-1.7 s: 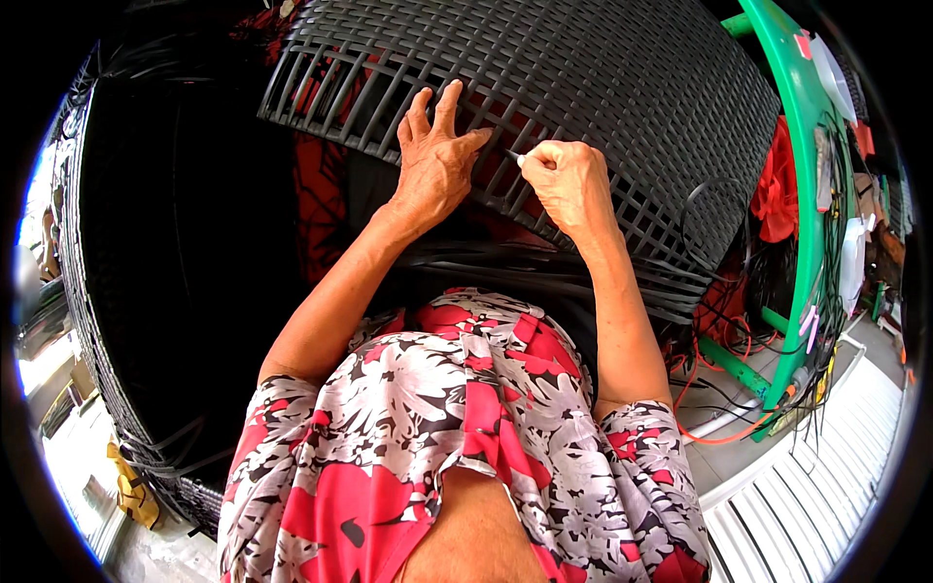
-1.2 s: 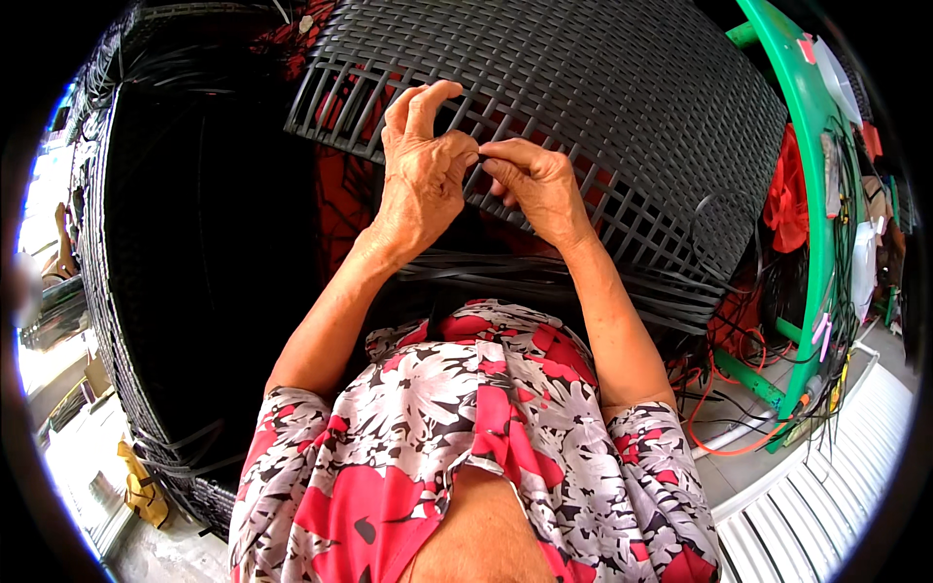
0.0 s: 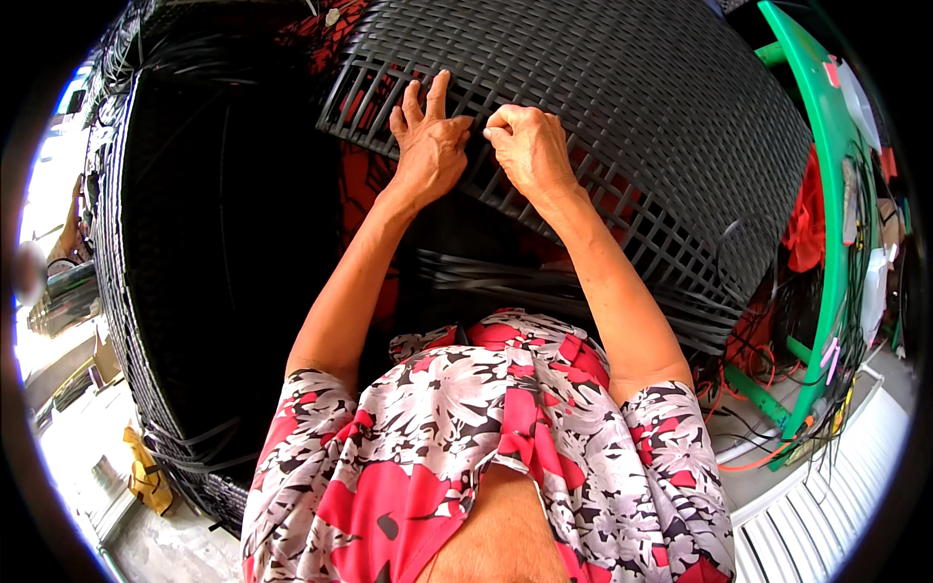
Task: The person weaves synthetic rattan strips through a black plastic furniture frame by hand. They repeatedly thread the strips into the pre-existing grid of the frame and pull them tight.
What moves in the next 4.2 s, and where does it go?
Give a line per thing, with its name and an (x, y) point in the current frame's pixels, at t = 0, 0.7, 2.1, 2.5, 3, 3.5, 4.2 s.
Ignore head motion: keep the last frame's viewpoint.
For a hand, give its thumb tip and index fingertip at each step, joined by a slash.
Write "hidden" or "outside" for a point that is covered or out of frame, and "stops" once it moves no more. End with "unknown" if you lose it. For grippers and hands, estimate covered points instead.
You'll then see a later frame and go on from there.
black synthetic rattan strip: (483, 133) (495, 139) (415, 107) (422, 104) (381, 86) (398, 94) (392, 89)
left hand: (457, 137)/(470, 124) (460, 139)/(472, 122) (408, 99)/(405, 93) (408, 96)/(406, 99) (350, 73)/(347, 71) (378, 85)/(376, 90) (375, 72)/(381, 80)
right hand: (488, 129)/(494, 130) (501, 140)/(497, 141) (420, 114)/(418, 105) (424, 103)/(435, 109) (407, 91)/(407, 80) (410, 103)/(413, 104) (400, 94)/(404, 89)

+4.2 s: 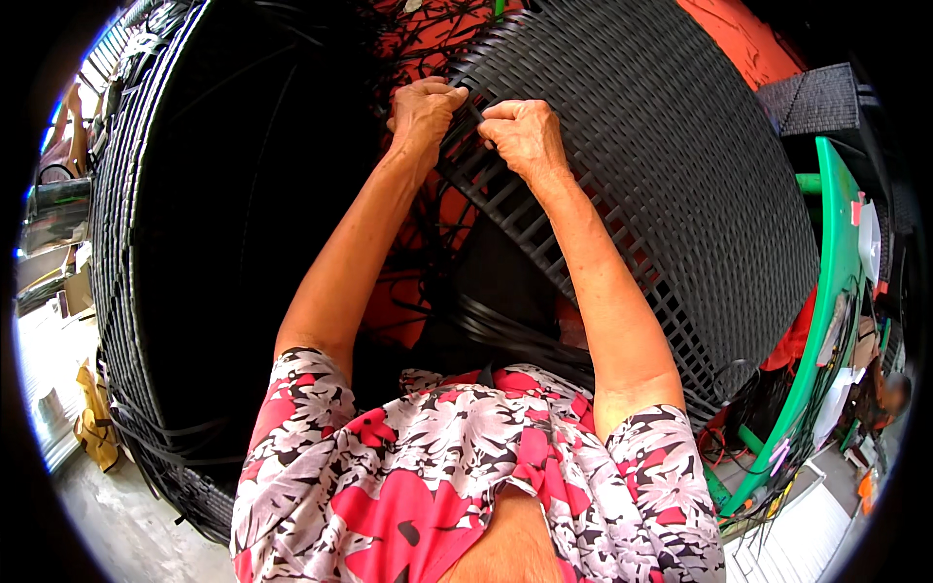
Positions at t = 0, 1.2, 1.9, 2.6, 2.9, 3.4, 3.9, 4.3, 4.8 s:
black synthetic rattan strip: (472, 111) (583, 250) (532, 227) (612, 290) (688, 369) (680, 369) (686, 363) (624, 291) (541, 204)
left hand: (460, 86)/(461, 96) (383, 51)/(385, 46) (362, 33)/(360, 24) (577, 126)/(584, 108) (675, 355)/(683, 360) (665, 352)/(673, 353) (676, 343)/(675, 337) (554, 184)/(566, 175) (411, 70)/(408, 85)
right hand: (483, 122)/(486, 117) (677, 379)/(688, 374) (681, 368)/(686, 363) (695, 400)/(700, 392) (695, 386)/(698, 385) (690, 383)/(692, 386) (713, 373)/(706, 371) (686, 385)/(693, 379) (648, 375)/(657, 366)

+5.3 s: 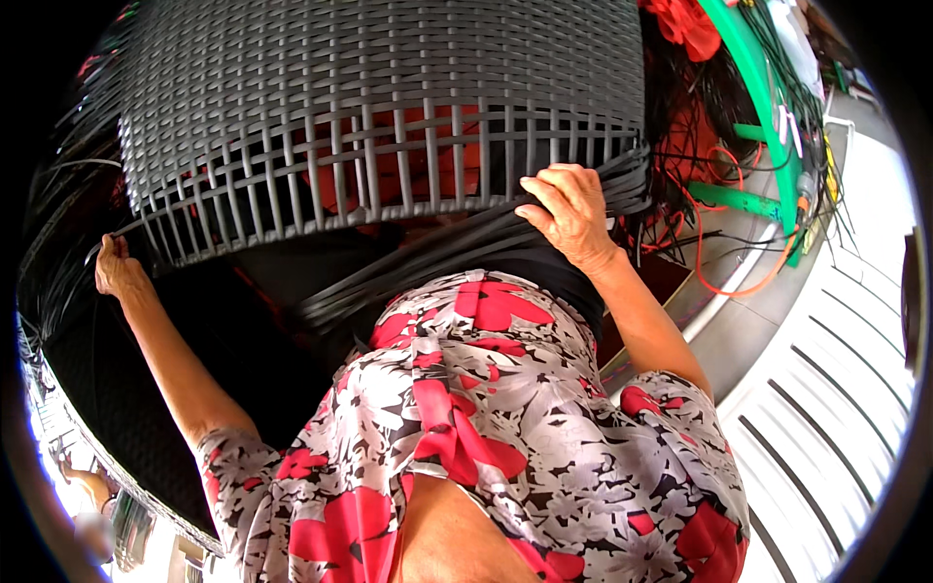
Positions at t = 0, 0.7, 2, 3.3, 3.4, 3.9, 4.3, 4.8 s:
black woven rattan furniture frame: (379, 73) (379, 73) (379, 73) (379, 73) (379, 73) (356, 42) (345, 38) outside
black synthetic rattan strip: (357, 154) (346, 145) (302, 154) (257, 164) (301, 156) (360, 140) hidden hidden
left hand: (103, 236)/(107, 237) (127, 249)/(129, 249) (132, 221)/(152, 206) (159, 214)/(158, 208) (161, 215)/(159, 211) (174, 227)/(188, 241) (157, 220)/(160, 230) (110, 181)/(110, 177)
right hand: (520, 211)/(528, 182) (508, 158)/(518, 122) (337, 226)/(319, 173) (295, 216)/(272, 154) (357, 176)/(340, 114) (627, 109)/(618, 101) (683, 115)/(620, 100) (758, 20)/(703, 14)

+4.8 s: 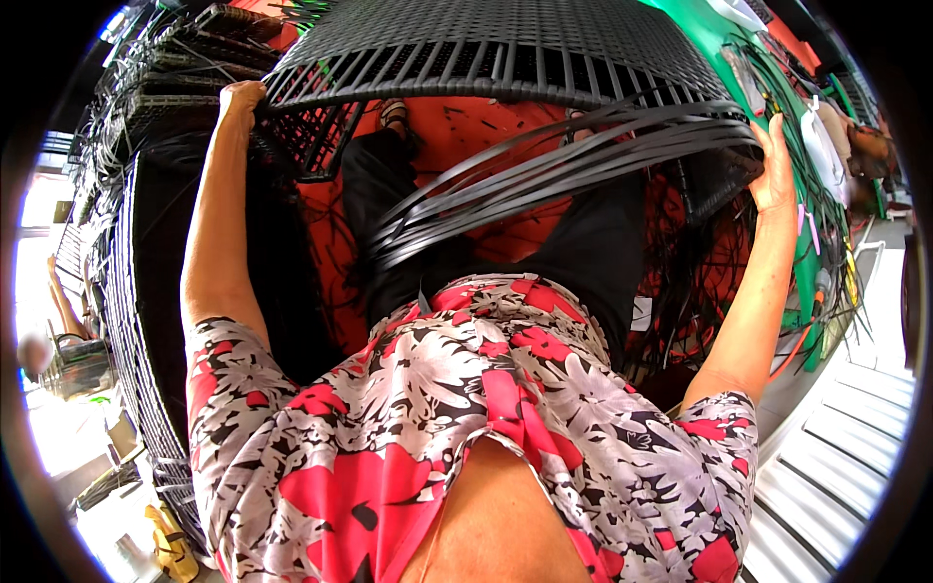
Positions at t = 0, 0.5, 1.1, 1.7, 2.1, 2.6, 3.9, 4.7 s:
black woven rattan furniture frame: (503, 44) (505, 62) (506, 68) (540, 56) (536, 61) (536, 61) (536, 61) (496, 53)
black synthetic rattan strip: hidden hidden hidden hidden (725, 152) (725, 140) (646, 253) (770, 159)
left hand: (266, 85)/(267, 83) (255, 112)/(255, 105) (225, 141)/(223, 131) (555, 75)/(567, 64) (706, 158)/(698, 144) (680, 147)/(645, 147) (593, 240)/(591, 233) (304, 143)/(348, 130)
right hand: (779, 118)/(747, 125) (764, 141)/(737, 142) (768, 159)/(746, 153) (761, 166)/(756, 157) (745, 192)/(736, 169) (756, 125)/(750, 112) (682, 282)/(693, 273) (709, 222)/(707, 219)

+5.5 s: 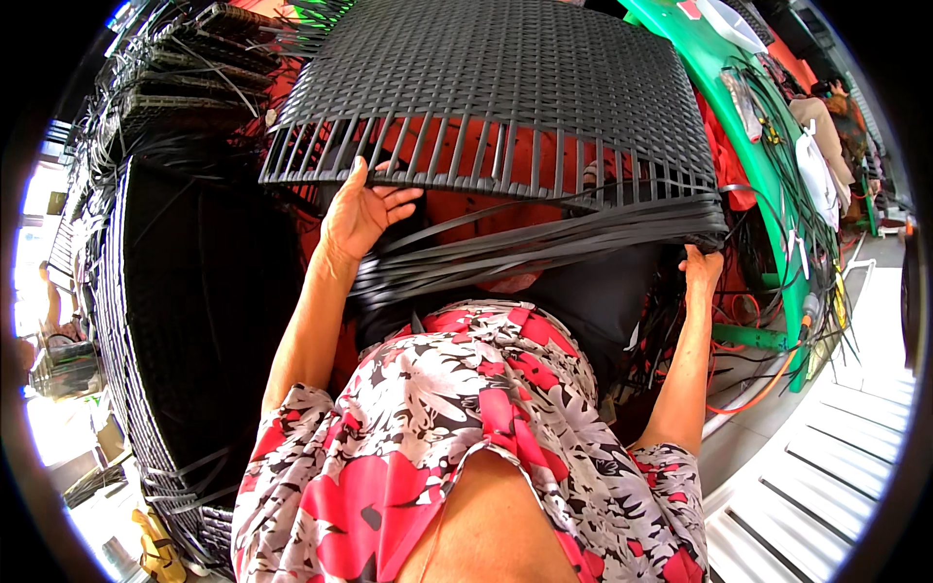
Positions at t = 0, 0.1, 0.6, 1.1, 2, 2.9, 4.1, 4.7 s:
black woven rattan furniture frame: (496, 87) (496, 93) (513, 125) stops
black synthetic rattan strip: (736, 189) (735, 194) (738, 219) (717, 337) (639, 260) (629, 264) (703, 217) (686, 219)
left hand: (356, 157)/(397, 164) (358, 165)/(398, 175) (366, 194)/(383, 217) (706, 348)/(697, 334) (516, 203)/(508, 207) (614, 268)/(606, 269) (668, 228)/(667, 222) (671, 221)/(669, 214)
right hand: (687, 241)/(687, 240) (684, 245)/(683, 247) (675, 284)/(680, 282) (721, 336)/(730, 314) (690, 329)/(694, 331) (669, 320)/(672, 313) (724, 233)/(718, 233) (704, 225)/(701, 228)

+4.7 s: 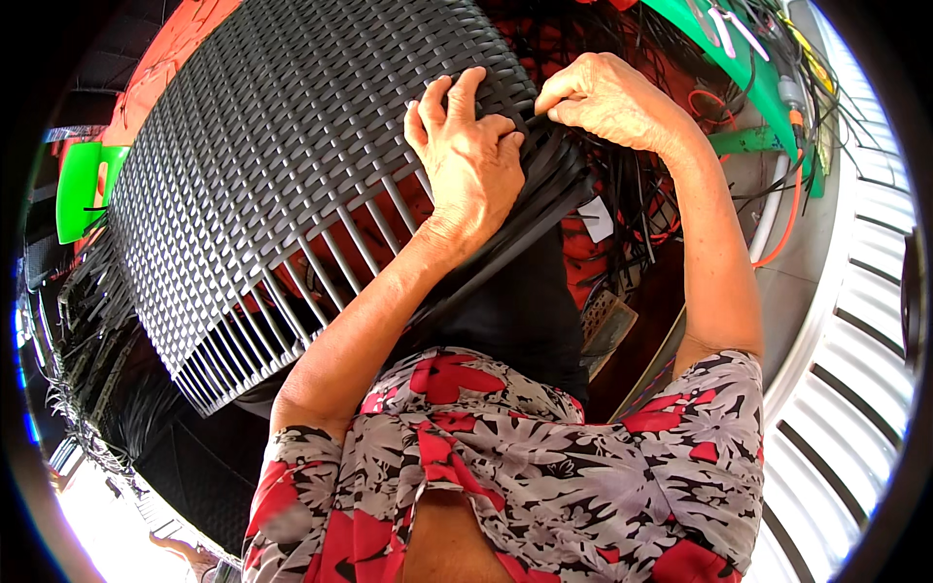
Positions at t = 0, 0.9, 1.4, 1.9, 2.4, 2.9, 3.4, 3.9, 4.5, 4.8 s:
black synthetic rattan strip: (531, 117) (487, 149) (446, 173) (435, 175) (420, 203) (375, 237) (351, 249) (333, 262) (302, 277) (304, 278)
left hand: (512, 136)/(505, 128) (464, 169)/(466, 149) (414, 176)/(411, 173) (428, 196)/(425, 184) (392, 228)/(385, 206) (363, 248)/(359, 239) (345, 262)/(345, 253) (322, 279)/(324, 268) (284, 294)/(275, 272) (289, 294)/(283, 272)
right hand: (561, 107)/(561, 111) (511, 146)/(513, 145) (472, 163)/(468, 159) (453, 174)/(444, 163) (438, 200)/(444, 191) (386, 232)/(388, 224) (359, 251)/(346, 239) (338, 249)/(336, 243) (313, 271)/(311, 263) (316, 266)/(312, 251)

